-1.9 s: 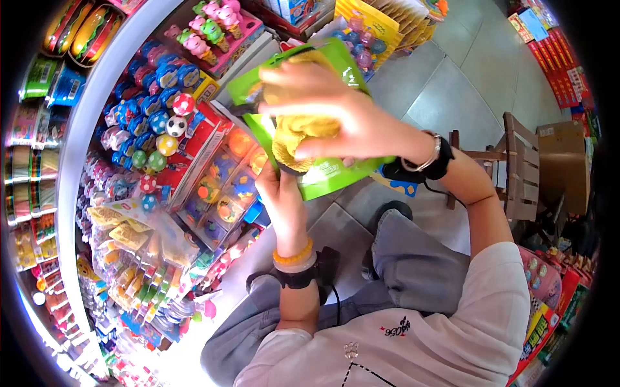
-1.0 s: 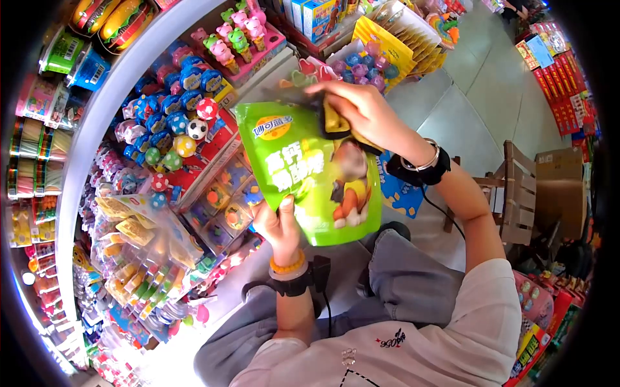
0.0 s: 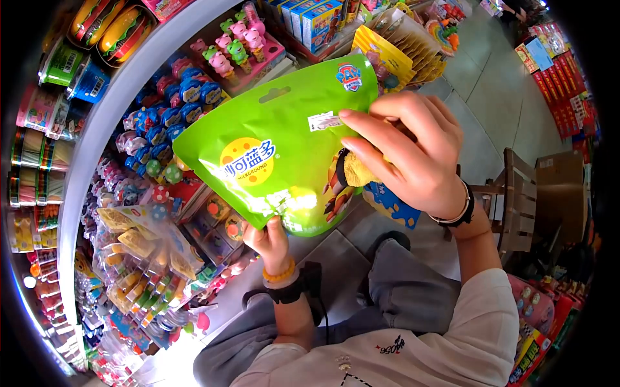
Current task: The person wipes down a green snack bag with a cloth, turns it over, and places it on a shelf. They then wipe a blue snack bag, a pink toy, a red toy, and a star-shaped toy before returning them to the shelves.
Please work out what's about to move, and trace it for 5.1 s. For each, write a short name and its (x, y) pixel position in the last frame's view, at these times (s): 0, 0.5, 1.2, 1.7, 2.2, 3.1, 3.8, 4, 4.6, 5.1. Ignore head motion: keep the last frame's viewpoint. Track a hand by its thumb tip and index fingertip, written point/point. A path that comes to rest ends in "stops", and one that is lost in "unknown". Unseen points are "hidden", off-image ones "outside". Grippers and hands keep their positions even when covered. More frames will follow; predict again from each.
green snack bag: (281, 147) (279, 150) (276, 149) (278, 152) (318, 149) (261, 176) (252, 166) (274, 175) (261, 168) (215, 179)
yellow and black cloth: (358, 166) (355, 157) (351, 178) (403, 111) (392, 160) (273, 173) (294, 215) (347, 245) (311, 214) (407, 253)
left hand: (270, 213)/(268, 203) (267, 213)/(265, 210) (263, 212)/(262, 207) (254, 215)/(255, 203) (284, 187)/(273, 162) (250, 196)/(267, 165) (248, 204)/(261, 180) (251, 206)/(269, 182) (245, 221)/(263, 186) (201, 231)/(214, 194)
right hand: (359, 140)/(358, 117) (345, 109)/(354, 107) (346, 145)/(326, 131) (420, 72)/(406, 67) (350, 152)/(306, 170) (280, 204)/(253, 168) (305, 234)/(283, 222) (357, 228)/(331, 216) (323, 245)/(291, 228) (456, 229)/(386, 190)

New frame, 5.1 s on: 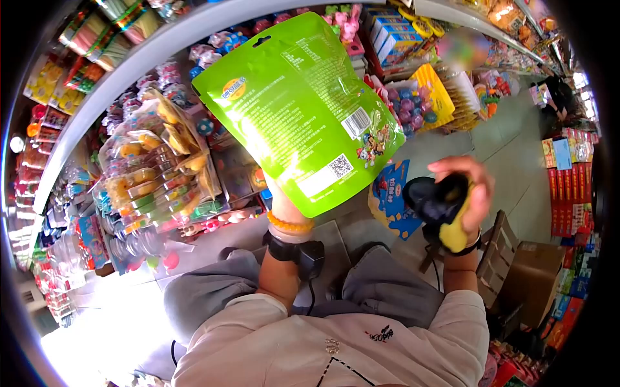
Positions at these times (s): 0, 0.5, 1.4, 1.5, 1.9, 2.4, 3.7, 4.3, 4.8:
green snack bag: (300, 114) (253, 77) (247, 82) (245, 83) (244, 85) (244, 85) (270, 83) (269, 84) (83, 39)
yellow and black cloth: (441, 208) (416, 266) (381, 246) (381, 245) (380, 243) (385, 246) (390, 255) (388, 247) (167, 386)
left hand: (259, 152)/(294, 125) (192, 117)/(239, 74) (198, 124)/(237, 86) (198, 128)/(237, 89) (198, 131)/(236, 93) (196, 134)/(233, 97) (205, 153)/(237, 119) (203, 150)/(235, 114) (145, 80)/(153, 47)
right hand: (479, 188)/(434, 167) (422, 228)/(419, 194) (386, 218)/(376, 179) (385, 215)/(375, 176) (384, 215)/(374, 178) (389, 221)/(379, 181) (390, 229)/(381, 190) (387, 220)/(377, 186) unknown

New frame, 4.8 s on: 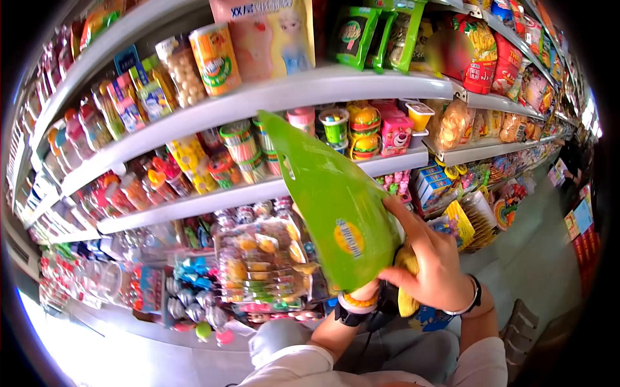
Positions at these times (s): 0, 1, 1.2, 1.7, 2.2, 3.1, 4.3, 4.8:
green snack bag: (337, 205) (327, 31) (354, 33) (382, 76) (375, 31) (326, 3) hidden hidden
yellow and black cloth: (407, 276) (378, 70) (420, 80) (463, 117) (422, 71) (342, 59) (467, 301) (463, 295)
left hand: (368, 237)/(337, 209) (256, 138)/(197, 120) (239, 136)/(191, 122) (269, 138)/(212, 113) (275, 141)/(218, 109) unknown
right hand: (375, 274)/(398, 204) (369, 26)/(366, 30) (402, 24)/(410, 34) (442, 66)/(436, 72) (408, 16)/(395, 23) (339, 20)/(338, 20) (462, 286)/(460, 279) (439, 298)/(433, 294)

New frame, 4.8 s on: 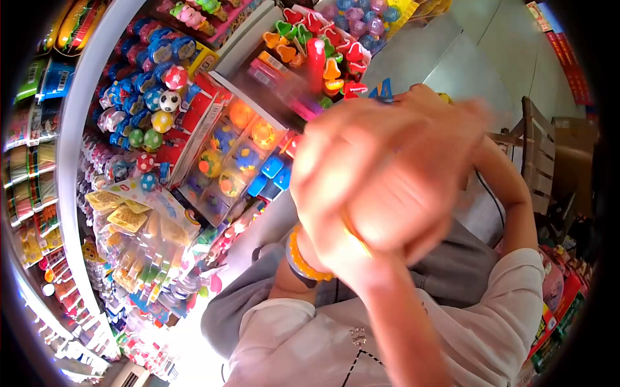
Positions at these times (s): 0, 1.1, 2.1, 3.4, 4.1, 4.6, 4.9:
yellow and black cloth: (444, 99) (512, 31) (356, 61) (327, 126) outside hidden hidden
blue Spider-Man snack bag: hidden (366, 88) (332, 99) (313, 141) (113, 84) hidden hidden
left hand: (431, 145)/(467, 81) (372, 136)/(357, 100) (353, 146)/(321, 104) (278, 152)/(316, 111) (116, 142)/(117, 28) unknown

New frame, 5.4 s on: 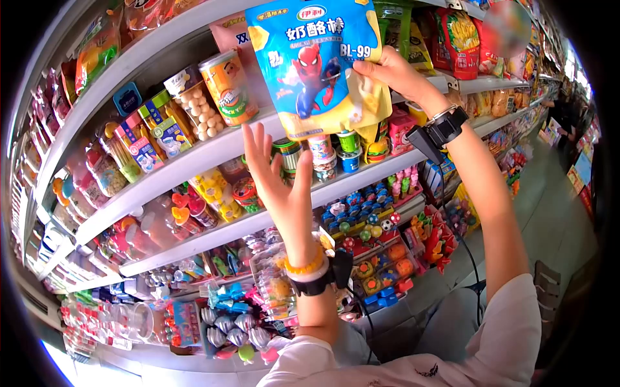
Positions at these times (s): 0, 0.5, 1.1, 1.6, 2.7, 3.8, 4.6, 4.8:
yellow and black cloth: (373, 126) (405, 84) (393, 95) (408, 112) (498, 280) (490, 252) (493, 229) (498, 251)
blue Spider-Man snack bag: (318, 66) (314, 35) (313, 41) (319, 44) hidden hidden hidden hidden
blue Spider-Man snack bag: hidden hidden hidden hidden (471, 289) (472, 243) (491, 249) (482, 255)
left hand: (310, 151)/(242, 130) (311, 74)/(263, 35) (313, 76)/(275, 43) (316, 63)/(295, 25) (463, 211)/(431, 199) (508, 312)/(510, 299) (486, 271)/(483, 235) (472, 288)/(468, 245)
right hand: (354, 64)/(345, 66) (362, 41)/(365, 36) (353, 47)/(359, 41) (370, 51)/(376, 23) (487, 273)/(482, 263) (496, 239)/(492, 239) (502, 240)/(502, 245) (502, 225)/(504, 230)

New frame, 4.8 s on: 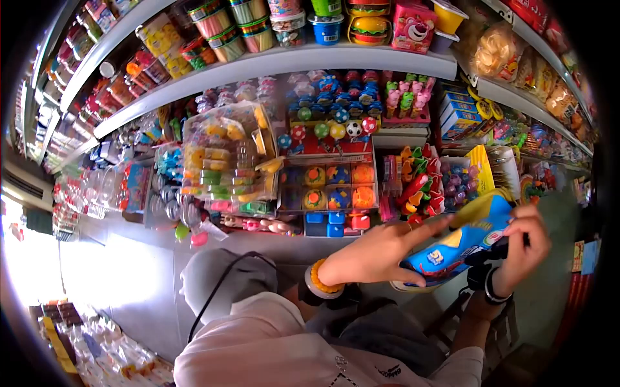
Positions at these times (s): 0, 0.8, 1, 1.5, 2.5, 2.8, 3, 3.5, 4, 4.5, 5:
yellow and black cloth: (484, 256) (378, 187) (389, 205) (405, 215) (364, 228) (408, 195) (385, 212) (386, 215) (425, 201) hidden hidden
blue Spider-Man snack bag: (457, 244) (389, 163) (403, 173) (409, 185) (362, 169) (391, 176) (366, 179) (370, 181) (389, 197) (415, 197) (436, 219)
left hand: (419, 284)/(446, 212) (370, 208)/(365, 181) (368, 213)/(370, 190) (381, 228)/(377, 200) (350, 207)/(365, 201) (356, 197)/(377, 182) (357, 191)/(369, 179) (349, 191)/(376, 182) (365, 188)/(413, 194) (413, 238)/(411, 192) (404, 236)/(397, 177)
right hand: (511, 220)/(510, 229) (361, 209)/(356, 167) (360, 233)/(342, 197) (390, 221)/(374, 196) (356, 265)/(340, 236) (379, 213)/(369, 178) (371, 236)/(370, 198) (367, 247)/(361, 216) (433, 187)/(432, 180) (409, 250)/(420, 225) (450, 239)/(455, 211)

